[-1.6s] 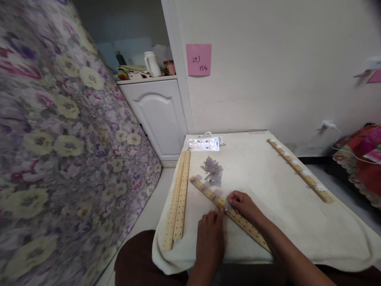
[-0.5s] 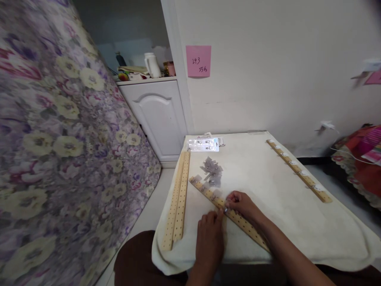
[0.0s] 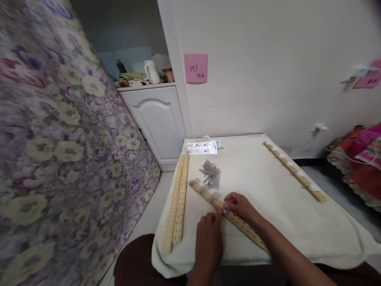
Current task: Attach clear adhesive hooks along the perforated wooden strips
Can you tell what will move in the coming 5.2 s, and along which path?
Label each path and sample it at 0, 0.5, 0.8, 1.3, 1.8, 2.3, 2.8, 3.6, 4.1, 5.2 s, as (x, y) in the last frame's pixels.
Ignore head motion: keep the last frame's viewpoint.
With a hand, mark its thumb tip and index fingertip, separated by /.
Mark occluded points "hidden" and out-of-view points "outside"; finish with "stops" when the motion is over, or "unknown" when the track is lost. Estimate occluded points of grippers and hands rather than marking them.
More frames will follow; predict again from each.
clear adhesive hook: hidden hidden (215, 182) (223, 183) (239, 203) (238, 217) stops
left hand: (215, 229)/(222, 212) (213, 230)/(219, 213) (212, 231)/(219, 215) (213, 230)/(220, 218) (215, 231)/(220, 222) (224, 241)/(230, 224) (228, 242)/(235, 224) stops
right hand: (225, 206)/(226, 202) (223, 187)/(223, 186) (217, 184)/(219, 183) (225, 181)/(228, 183) (242, 201)/(241, 198) (240, 213)/(239, 212) stops

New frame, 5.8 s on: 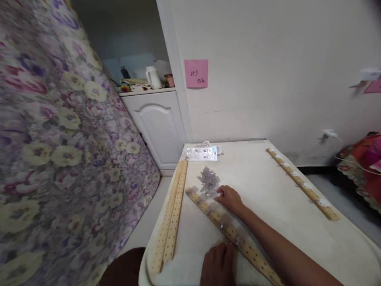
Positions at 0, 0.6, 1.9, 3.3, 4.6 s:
clear adhesive hook: (215, 194) (228, 196) (261, 253) stops
left hand: (227, 260)/(231, 245) (224, 260)/(232, 246) (247, 282)/(255, 261) (248, 282)/(257, 261) (248, 279)/(256, 260)
right hand: (218, 199)/(218, 194) (234, 195)/(234, 196) (264, 248)/(262, 248) (262, 250)/(260, 248) (260, 249)/(259, 243)

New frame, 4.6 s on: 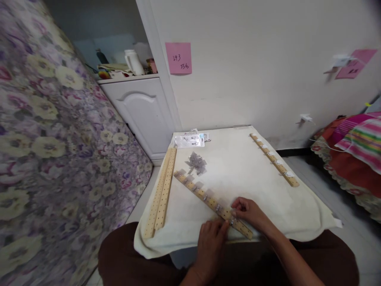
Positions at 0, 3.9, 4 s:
perforated wooden strip: (213, 204) (257, 158) (257, 159)
wooden strip fitted with hooks: (213, 204) (257, 157) (257, 158)
right hand: (233, 213)/(233, 210) (271, 181)/(270, 181) (272, 183)/(273, 181)

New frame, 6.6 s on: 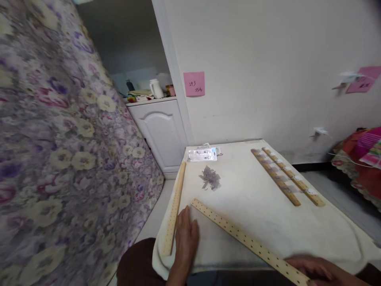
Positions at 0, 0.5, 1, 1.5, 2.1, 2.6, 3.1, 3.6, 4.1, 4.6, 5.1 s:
clear adhesive hook: hidden hidden hidden (216, 185) (213, 188) (199, 199) (198, 201) stops
left hand: (194, 221)/(188, 207) (193, 216)/(191, 202) (193, 217)/(191, 204) (193, 216)/(190, 204) (193, 216)/(190, 204) (192, 216)/(191, 204) (193, 220)/(195, 206) stops

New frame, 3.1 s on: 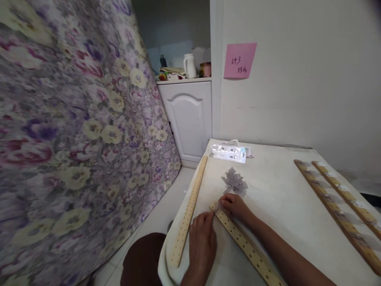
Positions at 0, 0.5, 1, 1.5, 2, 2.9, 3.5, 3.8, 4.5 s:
right hand: (220, 202)/(221, 205) (220, 203)/(221, 204) (219, 205)/(219, 203) (219, 204)/(218, 203) (219, 204)/(219, 203) (217, 205)/(220, 202) (228, 203)/(227, 204) (223, 206)/(223, 201) (221, 205)/(224, 203)

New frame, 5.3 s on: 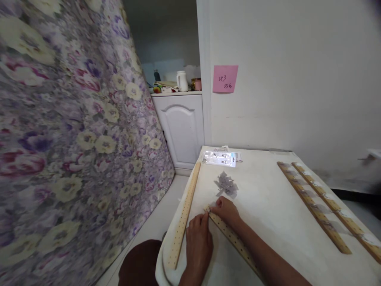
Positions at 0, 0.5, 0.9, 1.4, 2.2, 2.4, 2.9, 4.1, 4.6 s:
clear adhesive hook: hidden hidden hidden (225, 193) (230, 205) (226, 219) (225, 228) (220, 218) (219, 219)
left hand: (203, 233)/(208, 213) (203, 232)/(208, 213) (203, 231)/(207, 213) (203, 228)/(204, 213) (203, 228)/(205, 215) (206, 233)/(207, 223) (210, 238)/(213, 230) (210, 242)/(217, 225) (209, 242)/(217, 225)
right hand: (212, 208)/(218, 207) (212, 208)/(217, 207) (213, 206)/(217, 208) (226, 197)/(221, 194) (230, 204)/(229, 206) (230, 217)/(225, 216) (228, 221)/(222, 221) (224, 216)/(224, 215) (224, 216)/(223, 216)

